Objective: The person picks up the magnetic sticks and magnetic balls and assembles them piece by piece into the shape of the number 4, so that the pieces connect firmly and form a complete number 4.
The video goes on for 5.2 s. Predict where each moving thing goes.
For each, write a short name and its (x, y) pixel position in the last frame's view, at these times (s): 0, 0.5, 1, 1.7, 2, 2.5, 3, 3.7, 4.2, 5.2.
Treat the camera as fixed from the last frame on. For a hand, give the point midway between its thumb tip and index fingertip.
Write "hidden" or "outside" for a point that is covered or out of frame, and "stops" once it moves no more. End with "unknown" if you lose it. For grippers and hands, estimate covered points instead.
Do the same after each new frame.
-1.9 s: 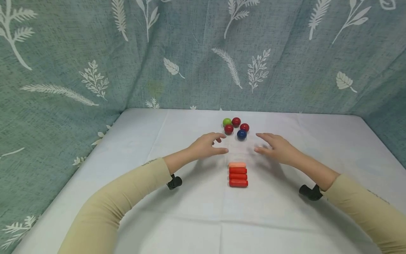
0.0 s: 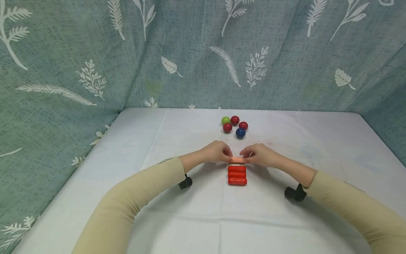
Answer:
peach magnetic stick: (238, 160) (238, 158) (240, 154) (244, 150) (245, 150) (245, 150) (245, 150) (245, 150) (245, 150) (244, 144)
blue magnetic ball: (240, 133) (240, 133) (240, 133) (240, 133) (240, 133) (240, 132) (243, 133) (241, 135) (235, 139) (230, 143)
left hand: (223, 160) (226, 158) (228, 154) (229, 147) (226, 135) (231, 130) (237, 132) (235, 135) (229, 138) (223, 142)
right hand: (234, 158) (232, 158) (234, 154) (238, 150) (239, 151) (239, 150) (239, 150) (239, 151) (239, 150) (238, 144)

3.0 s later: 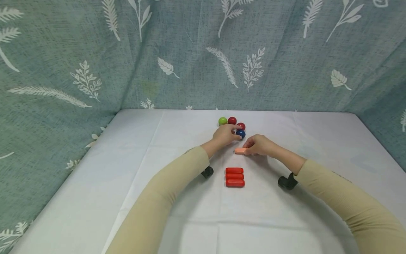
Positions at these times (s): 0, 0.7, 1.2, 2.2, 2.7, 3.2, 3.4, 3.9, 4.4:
blue magnetic ball: (240, 134) (239, 137) (232, 140) (227, 144) stops
left hand: (234, 133) (233, 136) (226, 140) (221, 143) stops
right hand: (236, 152) (236, 152) (236, 151) (235, 145) (233, 144) (233, 144) (233, 144) (236, 138) (236, 125)

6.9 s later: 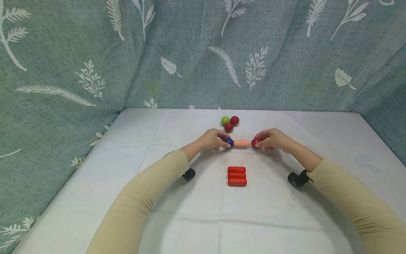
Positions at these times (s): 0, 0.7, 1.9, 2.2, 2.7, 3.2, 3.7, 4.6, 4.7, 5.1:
peach magnetic stick: (242, 143) (241, 143) (237, 145) (237, 145) (237, 146) (233, 146) (225, 146) (221, 141) stops
blue magnetic ball: (229, 143) (229, 143) (226, 148) (227, 151) (228, 154) (226, 157) (224, 157) (220, 152) stops
red magnetic ball: (256, 143) (254, 143) (249, 140) (246, 140) (243, 139) (236, 138) (226, 136) (222, 132) stops
left hand: (222, 142) (222, 142) (218, 147) (219, 151) (222, 154) (220, 156) (218, 157) (214, 153) stops
right hand: (248, 141) (245, 142) (240, 139) (239, 138) (236, 136) (238, 143) (232, 159) (232, 169) stops

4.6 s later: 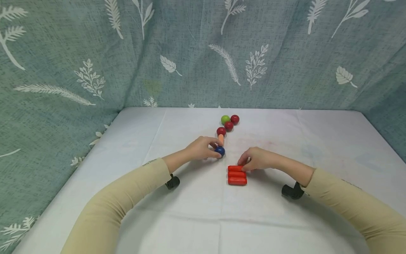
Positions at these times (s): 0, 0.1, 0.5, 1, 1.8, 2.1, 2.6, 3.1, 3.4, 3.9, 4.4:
red magnetic stick: (237, 168) (237, 168) (236, 168) (237, 160) (234, 153) stops
right hand: (232, 168) (232, 168) (231, 168) (232, 161) (229, 154) (228, 154) (228, 154) (231, 140) (229, 131) (223, 124) (219, 125)

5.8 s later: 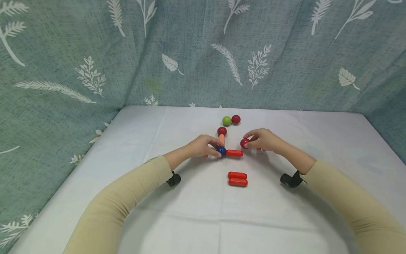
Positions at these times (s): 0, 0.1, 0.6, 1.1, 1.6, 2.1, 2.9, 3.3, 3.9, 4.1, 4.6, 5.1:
red magnetic ball: (245, 143) (245, 147) (248, 154) stops
red magnetic stick: (237, 175) (237, 175) (237, 175) (237, 175) (237, 175) (237, 175) (237, 175) (238, 175) (248, 174) (254, 174) (257, 175) (258, 153)
left hand: (215, 151) (215, 151) (215, 151) (215, 151) (215, 151) (215, 151) (215, 151) (221, 146) (225, 152) stops
right hand: (235, 143) (237, 146) (240, 154) (240, 154) (240, 154) (242, 151) (231, 171) (230, 173) (240, 174) (246, 174) (249, 176) (249, 155)

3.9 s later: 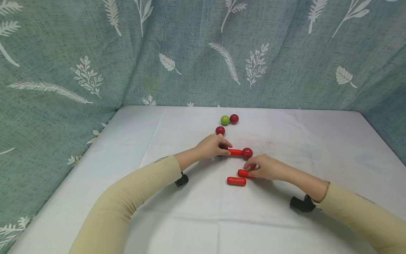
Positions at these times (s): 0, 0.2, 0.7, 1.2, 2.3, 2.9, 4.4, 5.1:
red magnetic stick: (246, 174) (252, 173) (255, 174) (256, 152) (249, 141) (249, 141) (248, 142) (245, 144)
right hand: (239, 173) (244, 173) (247, 175) (247, 154) (242, 141) (242, 139) (239, 140) (238, 153)

